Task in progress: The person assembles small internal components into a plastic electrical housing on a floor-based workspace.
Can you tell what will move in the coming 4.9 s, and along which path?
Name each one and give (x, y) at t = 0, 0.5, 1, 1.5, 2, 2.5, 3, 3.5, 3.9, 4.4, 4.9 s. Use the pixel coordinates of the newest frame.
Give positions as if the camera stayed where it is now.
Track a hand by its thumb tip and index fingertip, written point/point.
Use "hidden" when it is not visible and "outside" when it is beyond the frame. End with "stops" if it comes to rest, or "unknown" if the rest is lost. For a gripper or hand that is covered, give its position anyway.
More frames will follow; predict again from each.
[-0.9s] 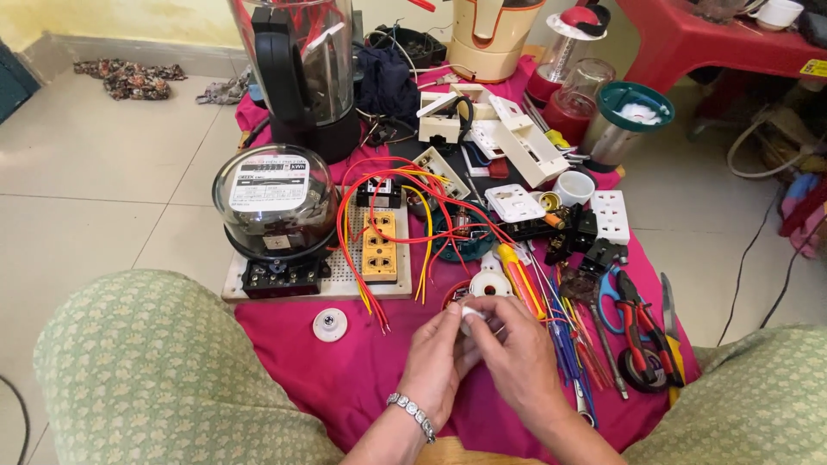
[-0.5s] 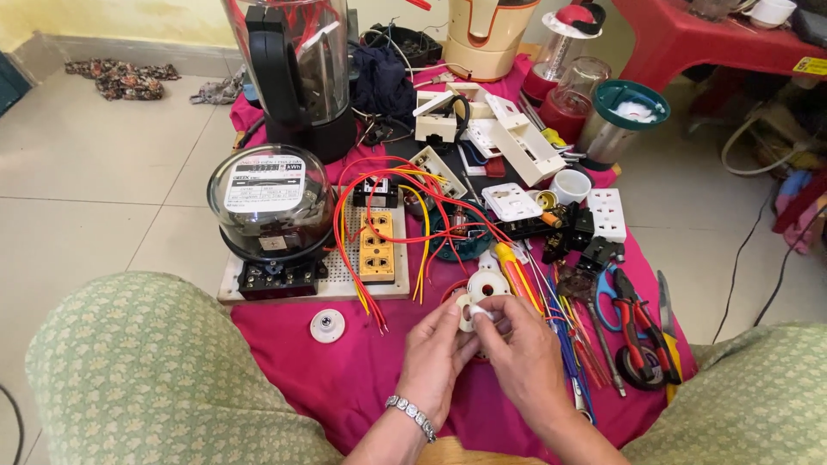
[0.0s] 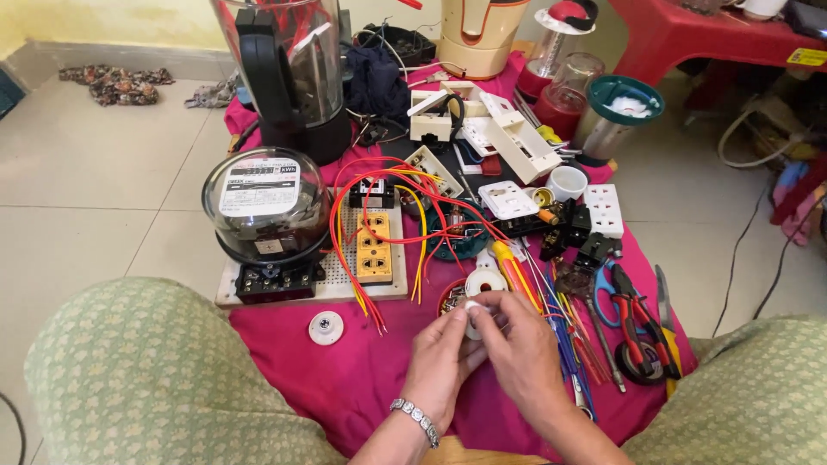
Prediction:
small cream plastic disc with center hole: (470, 323) (463, 310) (468, 321) (460, 312) (458, 322) (461, 312) (459, 330) (457, 318) (455, 334) (467, 315) (464, 314)
small white cotton wad: (474, 306) (477, 310) (469, 299) (474, 313) (464, 314) (479, 312) (465, 318) (478, 330) (463, 328) (474, 310) (477, 302)
left hand: (462, 313)/(481, 303) (449, 307)/(465, 292) (458, 308)/(481, 309) (446, 306)/(463, 295) (447, 306)/(478, 321) (448, 307)/(462, 295) (449, 310)/(475, 321) (444, 315)/(455, 305) (445, 313)/(467, 321) (464, 323)/(467, 314) (452, 316)/(450, 302)
right hand: (475, 316)/(476, 308) (478, 321)/(480, 318) (473, 309)/(474, 301) (474, 324)/(478, 318) (463, 326)/(466, 315) (479, 324)/(484, 319) (464, 328)/(467, 318) (477, 338)/(481, 330) (459, 336)/(463, 328) (476, 321)/(477, 314) (485, 312)/(475, 302)

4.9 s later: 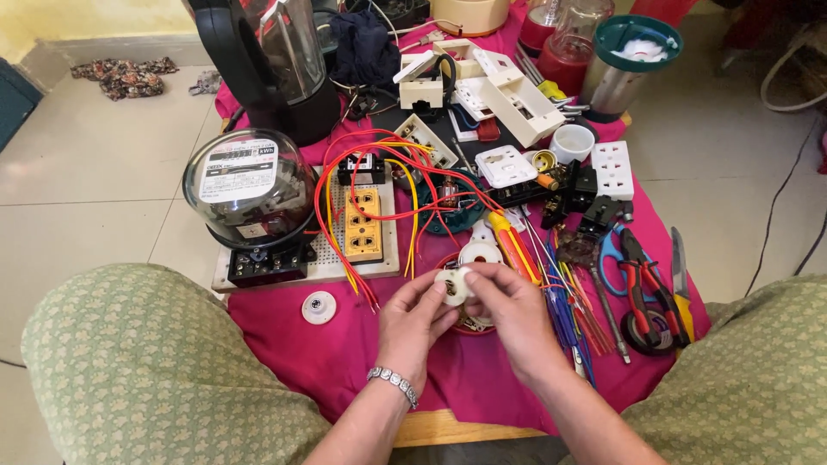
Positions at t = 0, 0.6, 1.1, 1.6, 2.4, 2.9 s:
left hand: (440, 288)/(441, 274) (457, 295)/(459, 281) (449, 293)/(450, 269) (439, 283)/(442, 260) (452, 293)/(457, 271) (450, 290)/(458, 275)
right hand: (474, 282)/(464, 273) (467, 294)/(467, 281) (463, 293)/(461, 277) (456, 296)/(449, 289) (468, 288)/(460, 283) (459, 280)/(452, 277)

